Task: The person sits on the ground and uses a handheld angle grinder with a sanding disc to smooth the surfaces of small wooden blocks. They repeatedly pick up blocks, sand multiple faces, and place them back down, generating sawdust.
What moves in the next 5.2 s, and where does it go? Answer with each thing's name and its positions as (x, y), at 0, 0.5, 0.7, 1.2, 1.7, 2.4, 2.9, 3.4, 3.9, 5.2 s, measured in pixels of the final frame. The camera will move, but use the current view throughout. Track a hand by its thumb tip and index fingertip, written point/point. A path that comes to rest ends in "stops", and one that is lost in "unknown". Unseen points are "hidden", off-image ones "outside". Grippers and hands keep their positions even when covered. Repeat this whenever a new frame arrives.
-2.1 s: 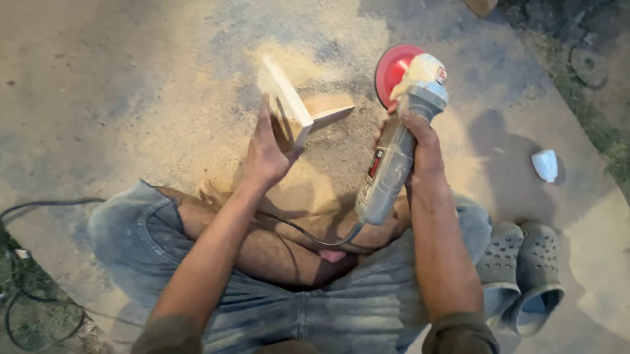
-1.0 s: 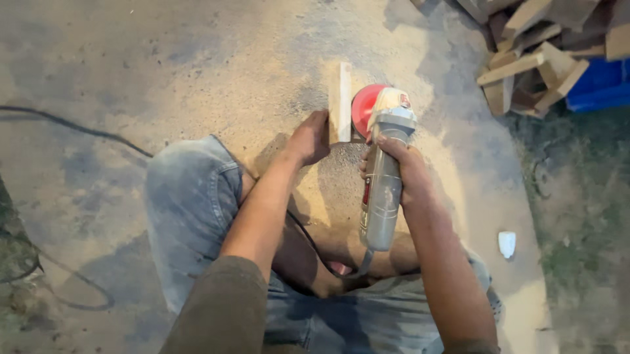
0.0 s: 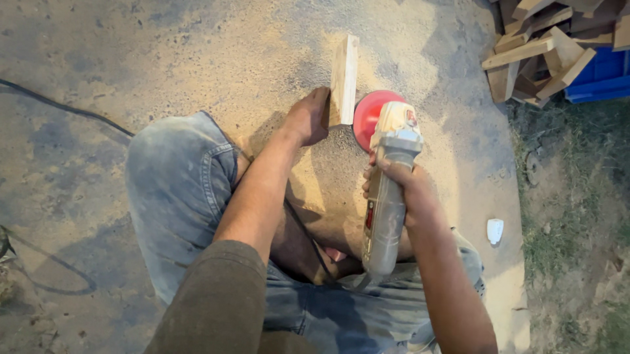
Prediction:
grey angle grinder with red sanding disc: (390, 177) (392, 155) (391, 181) (406, 186) (403, 178) (400, 170) (420, 185) (405, 187) (430, 190) (388, 163)
three-armed wooden block: (345, 85) (344, 85) (344, 87) (350, 91) (352, 91) (350, 90) (353, 95) (350, 93) (349, 86) (334, 97)
left hand: (324, 123)/(329, 96) (325, 125)/(329, 95) (324, 122)/(328, 96) (322, 125)/(330, 95) (322, 126)/(331, 97) (325, 125)/(334, 95) (326, 122)/(332, 97) (324, 126)/(332, 98) (313, 97)/(330, 67) (314, 105)/(325, 71)
right hand: (383, 164)/(375, 158) (385, 136)/(376, 135) (385, 170)/(375, 164) (409, 171)/(396, 168) (405, 164)/(392, 159) (400, 159)/(388, 154) (426, 173)/(412, 168) (404, 177)/(390, 168) (444, 176)/(429, 170) (384, 156)/(378, 146)

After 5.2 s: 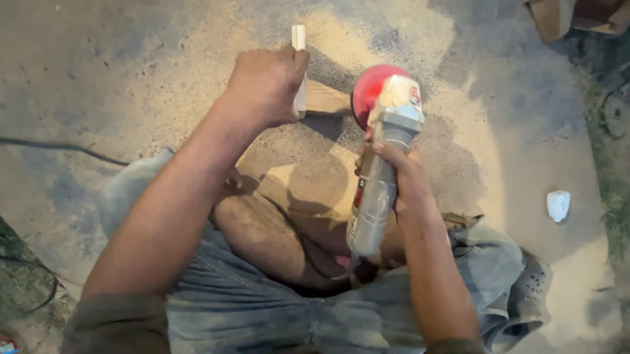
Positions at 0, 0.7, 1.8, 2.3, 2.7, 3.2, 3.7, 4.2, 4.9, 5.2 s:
grey angle grinder with red sanding disc: (384, 155) (343, 125) (352, 171) (376, 166) (349, 141) (362, 158) (358, 159) (355, 151) (369, 162) (353, 162)
three-armed wooden block: (310, 88) (297, 72) hidden (307, 97) (302, 99) (317, 101) (313, 100) (309, 99) (314, 97) (303, 93)
right hand: (376, 149)/(370, 136) (327, 121)/(330, 112) (341, 180)/(343, 162) (365, 164)/(365, 148) (339, 138)/(337, 130) (352, 153)/(351, 141) (352, 161)/(348, 146) (349, 151)/(344, 139) (361, 162)/(359, 147) (343, 163)/(343, 145)

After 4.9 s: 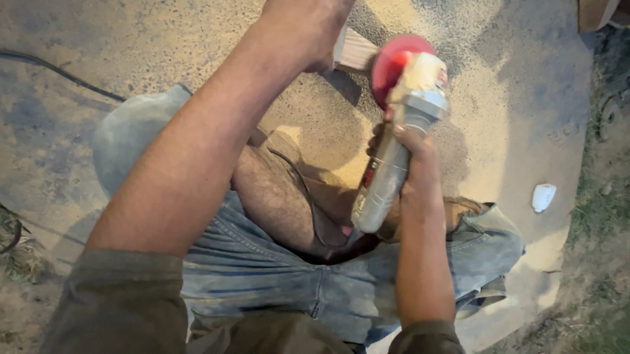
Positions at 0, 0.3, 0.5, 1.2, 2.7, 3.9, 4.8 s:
grey angle grinder with red sanding disc: (400, 133) (382, 130) (396, 147) (438, 151) (378, 110) (398, 126) (386, 131)
three-armed wooden block: (349, 49) (339, 42) (345, 47) (353, 53) (337, 64) (340, 54) (330, 50)
left hand: (319, 61)/(334, 15) (318, 66)/(333, 14) (319, 70)/(326, 18) (316, 120)/(319, 71) (337, 62)/outside (313, 51)/outside (312, 49)/outside
right hand: (393, 132)/(389, 115) (374, 130)/(371, 110) (392, 146)/(387, 129) (443, 141)/(435, 125) (368, 107)/(363, 92) (399, 114)/(388, 105) (379, 131)/(374, 117)

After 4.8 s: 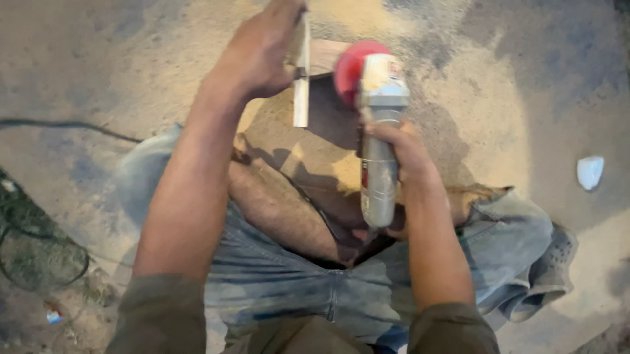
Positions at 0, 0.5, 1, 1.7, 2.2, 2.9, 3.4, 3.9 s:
grey angle grinder with red sanding disc: (379, 128) (425, 119) (429, 121) (435, 125) (389, 128) (382, 122) (375, 114) (383, 139)
three-armed wooden block: (308, 65) (292, 62) (285, 62) (324, 76) (332, 73) (342, 70) stops
left hand: (292, 68)/(296, 12) (245, 62)/(244, 11) (245, 69)/(237, 22) (280, 103)/(277, 73) (290, 87)/(291, 76) (307, 64)/(309, 64) stops
right hand: (370, 130)/(367, 117) (423, 109)/(416, 97) (432, 114)/(420, 94) (439, 117)/(427, 98) (383, 108)/(372, 100) (377, 98)/(366, 98) (370, 91)/(360, 91) (379, 121)/(371, 116)

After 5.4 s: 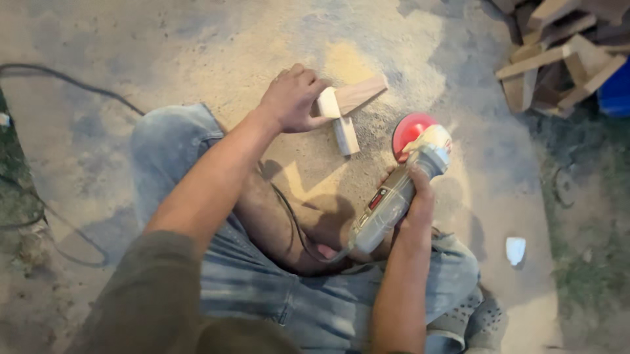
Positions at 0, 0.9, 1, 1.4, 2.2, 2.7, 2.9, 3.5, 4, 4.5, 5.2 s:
grey angle grinder with red sanding disc: (402, 185) (412, 187) (411, 188) (410, 187) (412, 186) (411, 188) (411, 186) (432, 179) (416, 166) (403, 162) (384, 162)
left hand: (316, 121)/(325, 87) (348, 133)/(361, 89) (349, 130)/(355, 91) (349, 104)/(335, 95) (324, 94)/(306, 77) (333, 119)/(341, 92) (334, 111)/(341, 99) (388, 233)/(394, 198) (384, 222)/(371, 181) (368, 205)/(363, 166) (346, 183)/(350, 168)
right hand: (414, 168)/(404, 161) (424, 174)/(413, 165) (425, 173)/(413, 164) (424, 173)/(412, 164) (425, 173)/(415, 165) (423, 173)/(411, 165) (423, 173)/(412, 165) (438, 187)/(426, 164) (420, 170)/(409, 157) (390, 164)/(388, 162) (361, 168)/(371, 187)

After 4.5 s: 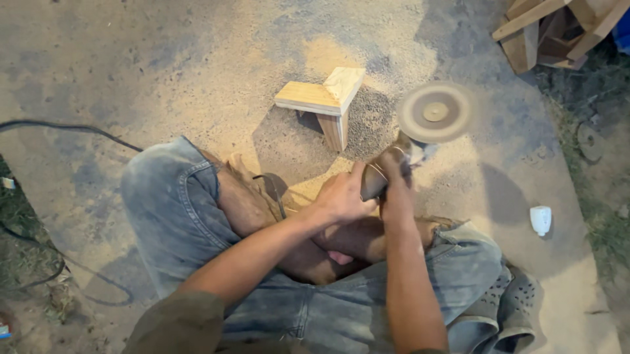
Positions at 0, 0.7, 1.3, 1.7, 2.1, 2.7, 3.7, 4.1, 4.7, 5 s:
grey angle grinder with red sanding disc: (402, 152) (384, 154) (370, 159) (370, 150) (367, 153) (360, 161) (365, 163) (365, 155) stops
three-armed wooden block: (327, 102) (327, 102) (336, 106) outside outside hidden hidden hidden hidden hidden
three-armed wooden block: hidden hidden outside outside outside outside (375, 9) (356, 59) (320, 59) (312, 90)
left hand: (372, 203)/(361, 163) (348, 182)/(351, 166) (313, 100)/(319, 93) outside (195, 54)/(170, 21) (392, 27)/outside (350, 67)/(350, 54) (337, 105)/(316, 49) (325, 21)/outside (313, 92)/(301, 57)
right hand: (388, 157)/(387, 153) (361, 164)/(376, 180) (356, 159)/(369, 173) (354, 154)/(372, 168) (352, 157)/(368, 171) (343, 167)/(358, 182) (346, 167)/(353, 176) (349, 160)/(354, 176) stops

